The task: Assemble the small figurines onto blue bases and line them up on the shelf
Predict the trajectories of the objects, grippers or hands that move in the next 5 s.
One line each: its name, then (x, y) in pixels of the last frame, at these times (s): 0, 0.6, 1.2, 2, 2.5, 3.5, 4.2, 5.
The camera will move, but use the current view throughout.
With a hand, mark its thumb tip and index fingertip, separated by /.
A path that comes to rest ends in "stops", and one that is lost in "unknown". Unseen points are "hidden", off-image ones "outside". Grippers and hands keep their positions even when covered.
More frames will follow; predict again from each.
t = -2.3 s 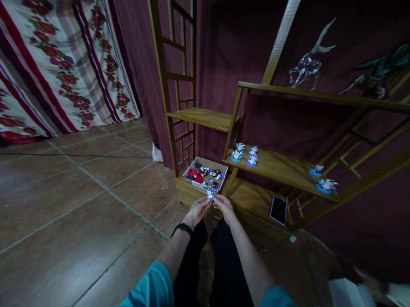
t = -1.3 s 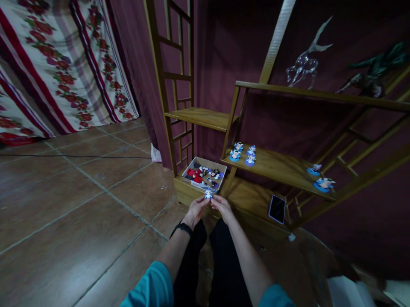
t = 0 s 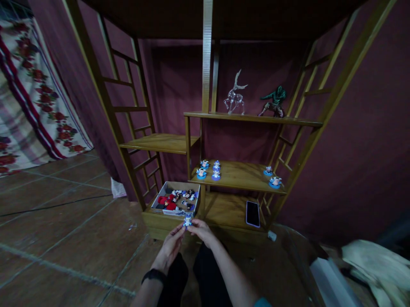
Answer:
white and purple figurine on round purple-blue base: (188, 221) (190, 227) (192, 224) (189, 224) (190, 224) (191, 225) (195, 227) (196, 228)
left hand: (186, 230)/(185, 222) (188, 234)/(187, 226) (193, 231)/(193, 224) (190, 231)/(189, 224) (191, 231)/(190, 224) (189, 236)/(191, 222) (188, 240)/(193, 225) (190, 238)/(194, 226)
right hand: (187, 228)/(186, 223) (189, 228)/(189, 227) (195, 225)/(192, 222) (195, 227)/(194, 223) (194, 228)/(194, 223) (190, 234)/(190, 225) stops

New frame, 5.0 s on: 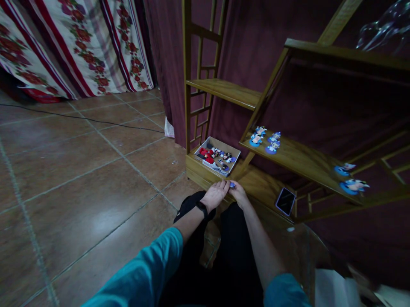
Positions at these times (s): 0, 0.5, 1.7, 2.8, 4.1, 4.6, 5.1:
white and purple figurine on round purple-blue base: (232, 185) (229, 183) (224, 181) (320, 156) (321, 157) (323, 156) (323, 161)
left hand: (225, 190)/(231, 183) (225, 191)/(229, 182) (230, 188)/(228, 183) (330, 165)/(328, 157) (330, 164)/(327, 155) (332, 164)/(330, 154) (322, 166)/(328, 151)
right hand: (226, 189)/(227, 181) (226, 188)/(227, 182) (229, 187)/(228, 183) (243, 190)/(237, 185) unknown

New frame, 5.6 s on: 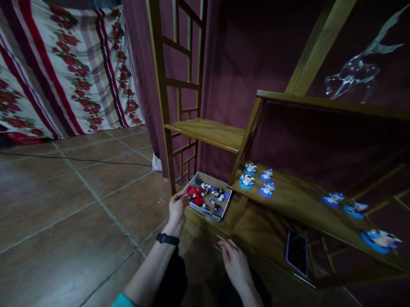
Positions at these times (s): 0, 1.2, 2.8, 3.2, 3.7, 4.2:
small white and purple figurine without base: (216, 207) hidden (219, 202) (219, 200) (221, 199) (219, 195)
left hand: (188, 197)/(186, 194) (178, 184)/(177, 180) unknown
right hand: (227, 249)/(218, 245) (209, 191)/(210, 187) (217, 196)/(218, 194) (218, 194)/(219, 191) stops

